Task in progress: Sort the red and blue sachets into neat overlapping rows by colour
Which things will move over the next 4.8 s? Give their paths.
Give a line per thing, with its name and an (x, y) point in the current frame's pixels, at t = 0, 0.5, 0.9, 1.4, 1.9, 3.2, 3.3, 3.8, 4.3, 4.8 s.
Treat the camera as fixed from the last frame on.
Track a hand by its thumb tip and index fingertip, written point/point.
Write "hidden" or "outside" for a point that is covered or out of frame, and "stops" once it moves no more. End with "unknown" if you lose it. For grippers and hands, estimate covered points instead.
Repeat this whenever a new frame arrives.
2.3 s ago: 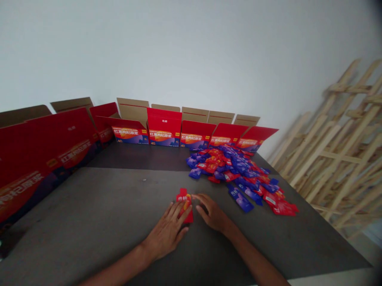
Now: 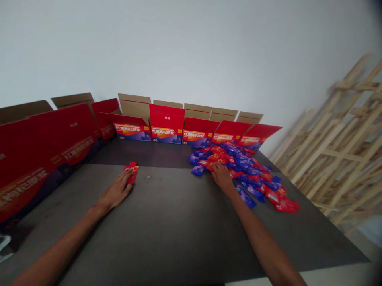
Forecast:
red sachet: (212, 165) (197, 191) (168, 185) (146, 179) (144, 178) stops
red sachet: hidden hidden hidden hidden hidden hidden hidden (202, 167) (190, 174) (178, 182)
left hand: (132, 184)/(134, 171) (133, 187)/(137, 178) (135, 188)/(139, 177) (135, 187)/(140, 175) (136, 188)/(139, 172) (139, 190)/(144, 176) (139, 191)/(144, 176) (138, 191)/(145, 177) (144, 191)/(150, 177) (145, 191)/(150, 178)
right hand: (213, 172)/(211, 165) (199, 205)/(193, 195) (170, 202)/(166, 190) (143, 198)/(143, 185) (142, 198)/(142, 184) (203, 169)/(201, 162) (202, 168)/(201, 161) (199, 172)/(201, 167) (194, 170)/(194, 161) (179, 182)/(178, 177)

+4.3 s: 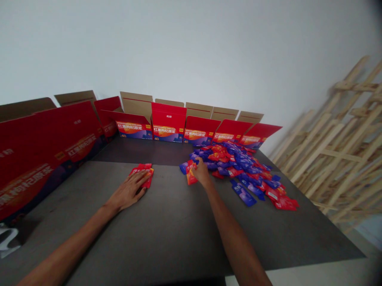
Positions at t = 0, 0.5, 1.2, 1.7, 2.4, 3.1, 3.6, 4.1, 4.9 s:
red sachet: (192, 172) (179, 180) (161, 177) (154, 177) stops
red sachet: hidden hidden hidden hidden hidden (213, 160) (191, 174) (178, 176) (165, 177)
right hand: (196, 168)/(195, 159) (181, 180)/(179, 174) (159, 183)/(162, 174) (171, 170)/(173, 162) (213, 168)/(211, 170) (213, 162)/(210, 160) (192, 181)/(190, 181) (181, 186)/(175, 178) (168, 189)/(160, 186)

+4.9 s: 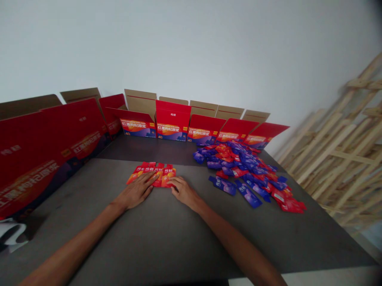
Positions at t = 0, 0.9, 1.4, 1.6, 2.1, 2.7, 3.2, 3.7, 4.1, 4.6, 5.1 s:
red sachet: hidden hidden (223, 165) (220, 166) (196, 176) (180, 175) stops
red sachet: hidden hidden hidden hidden hidden hidden hidden hidden (225, 160) (193, 176) (190, 173)
left hand: (153, 188)/(159, 176) (153, 188)/(158, 176) (153, 188)/(159, 176) (154, 188)/(159, 176) (154, 188)/(159, 176) (154, 187)/(159, 176) (153, 188)/(159, 176) (153, 187)/(159, 177) (153, 187)/(159, 176) (167, 189)/(172, 179) (167, 186)/(172, 179)
right hand: (172, 188)/(164, 185) (226, 164)/(226, 159) (221, 167)/(221, 163) (219, 168)/(220, 166) (194, 184)/(192, 178) (181, 186)/(178, 180) (204, 164)/(204, 159) (228, 159)/(224, 156) (224, 160)/(222, 158) (195, 185)/(190, 181) (190, 183)/(187, 181)

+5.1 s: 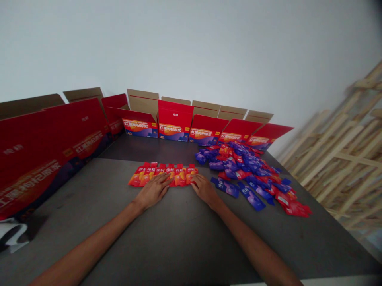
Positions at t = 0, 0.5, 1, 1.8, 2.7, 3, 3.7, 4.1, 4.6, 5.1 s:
red sachet: (138, 175) (138, 175) (138, 174) (137, 174) (136, 174) (136, 174) (124, 175) (107, 174) (94, 174) (96, 173)
red sachet: (148, 175) (148, 175) (149, 174) (148, 174) (147, 174) (146, 174) (135, 174) (117, 173) (106, 172) (108, 172)
red sachet: (159, 174) (159, 174) (159, 175) (158, 175) (157, 175) (157, 174) (145, 174) (130, 173) (118, 173) (120, 172)
red sachet: (169, 176) (169, 176) (169, 175) (168, 175) (167, 175) (166, 175) (155, 174) (140, 173) (129, 172) (130, 173)
red sachet: (180, 176) (180, 176) (178, 175) (176, 175) (175, 175) (175, 174) (164, 174) (150, 173) (140, 171) (140, 172)
red sachet: (192, 174) (189, 174) (189, 174) (187, 173) (186, 174) (186, 173) (176, 173) (162, 171) (152, 170) (152, 170)
left hand: (168, 187)/(173, 180) (166, 187)/(169, 174) (163, 186)/(161, 172) (161, 184)/(159, 172) (160, 185)/(164, 176) (160, 186)/(164, 177) (150, 188)/(154, 176) (132, 187)/(139, 175) (119, 185)/(126, 175) (118, 185)/(126, 172)
right hand: (191, 184)/(188, 181) (188, 187)/(184, 178) (185, 189)/(179, 180) (181, 191)/(175, 180) (180, 190)/(175, 180) (179, 191)/(175, 179) (167, 191)/(164, 179) (150, 191)/(149, 179) unknown

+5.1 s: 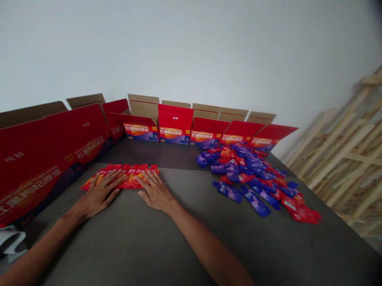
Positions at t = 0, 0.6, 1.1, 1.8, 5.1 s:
red sachet: hidden hidden (225, 152) (224, 157) (100, 175)
left hand: (119, 190)/(126, 176) (154, 209)/(162, 209) (161, 209)/(168, 210) (160, 204)/(168, 205) (102, 173)/(92, 171)
right hand: (138, 193)/(137, 178) (191, 163)/(186, 162) (226, 157)/(225, 152) (227, 159)/(225, 159) (189, 214)/(187, 199)

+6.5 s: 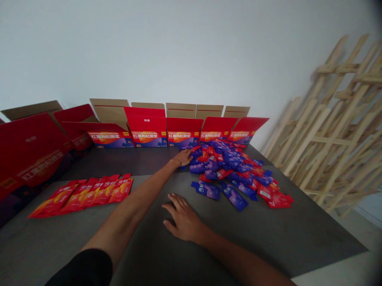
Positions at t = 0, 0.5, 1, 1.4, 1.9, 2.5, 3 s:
red sachet: (193, 150) (181, 155) (167, 165) (160, 164) (159, 175) (161, 178) (123, 177)
left hand: (194, 158)/(194, 152) (187, 168)/(186, 162) (175, 172)/(177, 166) (154, 170)/(160, 161) (164, 185)/(157, 177) (161, 188)/(157, 178) (127, 189)/(113, 172)

